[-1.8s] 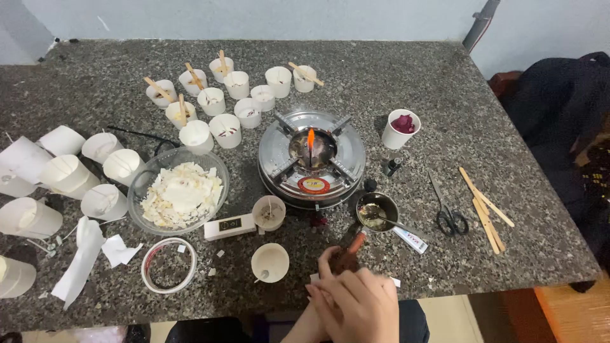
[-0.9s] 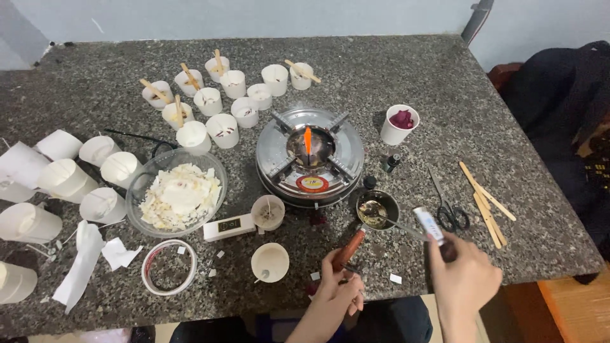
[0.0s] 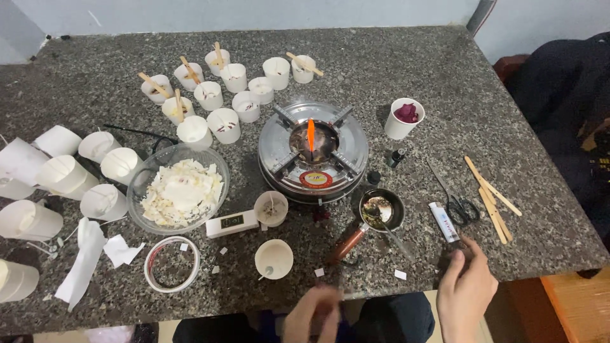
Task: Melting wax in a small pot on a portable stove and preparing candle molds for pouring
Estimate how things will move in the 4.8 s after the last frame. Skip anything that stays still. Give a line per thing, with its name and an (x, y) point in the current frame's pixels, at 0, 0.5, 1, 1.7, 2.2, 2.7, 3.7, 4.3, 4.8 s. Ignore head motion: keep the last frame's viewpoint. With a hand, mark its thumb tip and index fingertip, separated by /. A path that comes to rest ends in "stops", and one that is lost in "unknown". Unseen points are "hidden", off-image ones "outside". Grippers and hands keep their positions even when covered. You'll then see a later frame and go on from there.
paper cup with wick: (274, 259) (276, 260) (300, 253) (303, 253) (303, 253) (302, 253) (305, 251) (312, 247) (318, 248)
wooden craft stick: (492, 215) (490, 209) (523, 194) (336, 249) (299, 250) (299, 250) (301, 245) (318, 251) (318, 251)
left hand: (336, 308)/(343, 299) (288, 276)/(252, 234) (302, 279)/(293, 249) (303, 252)/(303, 247) (300, 257)/(299, 254) (300, 256)/(300, 250) (312, 266)/(285, 230) (322, 266)/(291, 228) (310, 285)/(290, 247)
right hand: (461, 253)/(464, 237) (499, 227)/(505, 232) (525, 219)/(521, 229) (357, 277)/(356, 289) (318, 269)/(318, 286) (318, 270)/(319, 287) (310, 268)/(318, 275) (347, 250)/(339, 253) (375, 258)/(371, 270)

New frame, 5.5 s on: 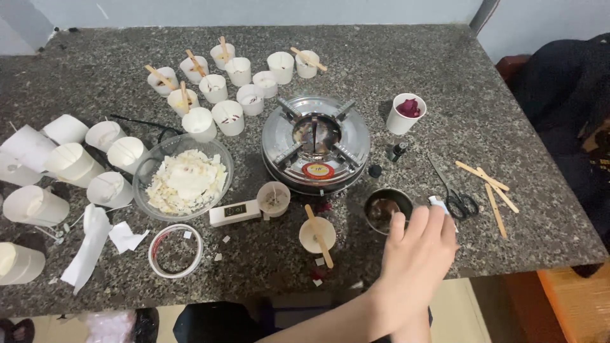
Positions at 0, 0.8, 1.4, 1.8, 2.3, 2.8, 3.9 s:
small steel pot with wooden handle: (388, 212) (371, 215) (346, 218) (340, 219) (338, 219) (336, 219) (331, 220)
metal spoon: (353, 213) (329, 214) (292, 215) (288, 216) stops
left hand: (448, 248)/(446, 215) (316, 203)/(324, 201) (264, 211)/(278, 208) (259, 212)/(275, 211) (259, 213)/(273, 210) stops
right hand: (397, 276)/(400, 254) (386, 271)/(379, 262) (369, 272)/(371, 256) (364, 276)/(366, 257) (360, 276)/(363, 256) (359, 276)/(360, 255) (357, 278)/(357, 257)

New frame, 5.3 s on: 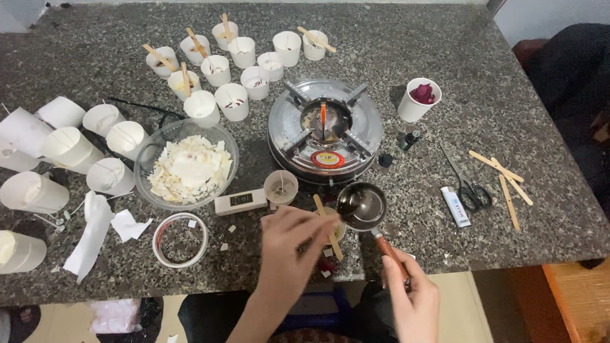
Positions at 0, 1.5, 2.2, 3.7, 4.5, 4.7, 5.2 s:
small steel pot with wooden handle: (363, 210) (385, 197) (383, 198) (381, 191) stops
metal spoon: (343, 215) (378, 206) stops
dark red flower petal: hidden hidden hidden hidden (424, 85) (425, 83) (376, 141)
left hand: (333, 228)/(340, 218) (337, 249)/(312, 214) (315, 259)/(289, 222) (303, 242)/(299, 231) (301, 243)/(298, 233) (302, 243)/(298, 233) (297, 244)/(297, 233)
right hand: (388, 261)/(383, 251) (397, 245)/(404, 240) (395, 249)/(404, 239) (421, 94)/(425, 83) (429, 78)/(425, 79) (426, 85)/(420, 71) (376, 135)/(379, 117)

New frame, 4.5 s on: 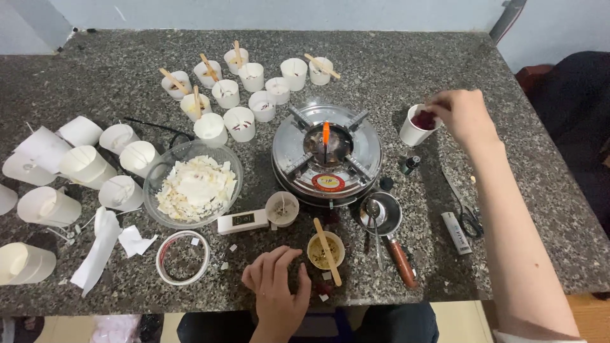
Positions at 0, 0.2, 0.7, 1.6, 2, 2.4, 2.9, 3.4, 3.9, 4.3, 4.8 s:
black-handled scissors: (464, 212) (464, 212) (464, 212) (464, 212) (464, 212) (470, 211) (496, 223) (322, 300) stops
dark red flower petal: (426, 112) (427, 110) (376, 170) (323, 269) (308, 275) (296, 259) (302, 255) (313, 259) (319, 258) stops
left hand: (303, 266)/(300, 255) (303, 266)/(299, 255) (297, 268)/(298, 256) (314, 269)/(327, 271) (296, 273)/(296, 276) (288, 260)/(288, 263) (299, 256)/(294, 258) (308, 258)/(308, 259) (312, 260)/(313, 266) (309, 258)/(308, 263) (308, 255)/(310, 254)
right hand: (432, 106)/(427, 107) (428, 112)/(422, 99) (376, 165)/(379, 147) (427, 106)/(429, 103) (459, 88)/(449, 81) (480, 223)/(485, 218) (495, 241)/(496, 227) (308, 326)/(335, 340) (307, 316)/(335, 331) (305, 323)/(329, 334) (308, 311)/(336, 332)

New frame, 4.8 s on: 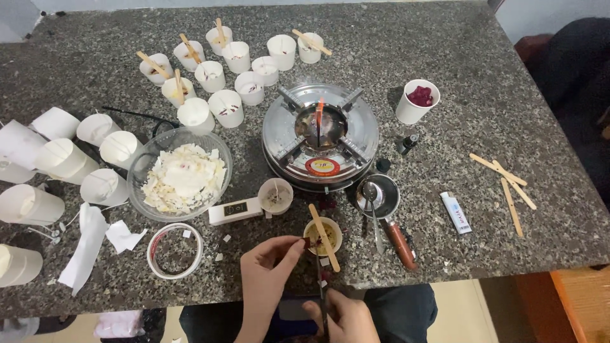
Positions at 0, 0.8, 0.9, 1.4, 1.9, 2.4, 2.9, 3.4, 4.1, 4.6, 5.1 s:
black-handled scissors: (321, 289) (319, 289) (319, 288) (320, 290) (319, 292) (324, 290) (320, 292) (319, 293) (326, 292) (395, 287) (475, 237)
left hand: (301, 243)/(304, 242) (304, 244)/(304, 247) (302, 244)/(304, 247) (307, 245)/(309, 246) (306, 247)/(309, 254) (307, 244)/(310, 249) (311, 247)/(313, 252) (310, 245)/(313, 250) (309, 243)/(311, 244) (312, 238)/(306, 234) (334, 266)/(307, 213)
right hand: (305, 299)/(334, 318) (301, 299)/(334, 319) (303, 300)/(334, 320) (304, 298)/(335, 318) (305, 311)/(334, 322) (308, 301)/(339, 318) (305, 304)/(337, 319) (305, 311)/(336, 322) (309, 299)/(335, 323) (374, 311)/(375, 331) (452, 242)/(478, 258)

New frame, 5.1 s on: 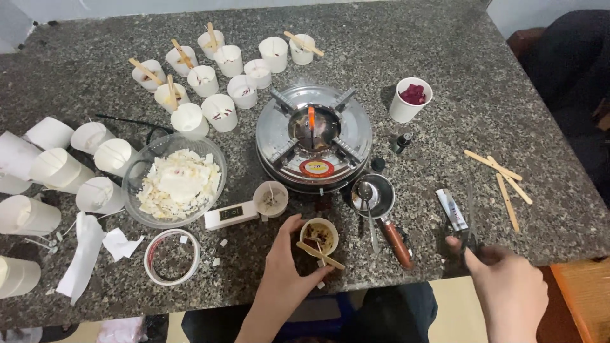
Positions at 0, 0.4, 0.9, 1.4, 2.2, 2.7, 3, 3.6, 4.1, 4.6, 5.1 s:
paper cup with wick: (318, 237) (317, 237) (319, 238) (318, 238) (278, 229) (129, 94) (107, 64) (120, 81) (119, 78) (119, 78) hidden
wooden craft stick: (320, 255) (320, 255) (317, 254) (320, 236) (266, 230) (108, 46) (101, 36) (122, 55) (114, 52) stops
black-handled scissors: (471, 233) (441, 218) (439, 223) stops
wooden craft stick: (172, 91) (172, 91) (172, 91) (172, 91) (172, 91) (172, 91) (172, 91) (172, 91) (172, 91) (175, 81) (159, 64)
left hand: (331, 267)/(302, 215) (326, 256)/(301, 213) (328, 256)/(300, 213) (326, 254)/(297, 215) (294, 257)/(258, 222) (143, 114)/(87, 97) (120, 75)/(75, 74) (137, 85)/(74, 78) (102, 75)/(68, 73) (173, 92)/(165, 101) (156, 73)/(147, 75)
right hand: (447, 239)/(475, 255) (436, 239)/(461, 237) (339, 273)/(342, 247) (332, 267)/(337, 247) (324, 315)/(349, 321) (332, 284)/(336, 305) (326, 280)/(340, 304) (325, 292)/(330, 301) (324, 290)/(334, 301) stops

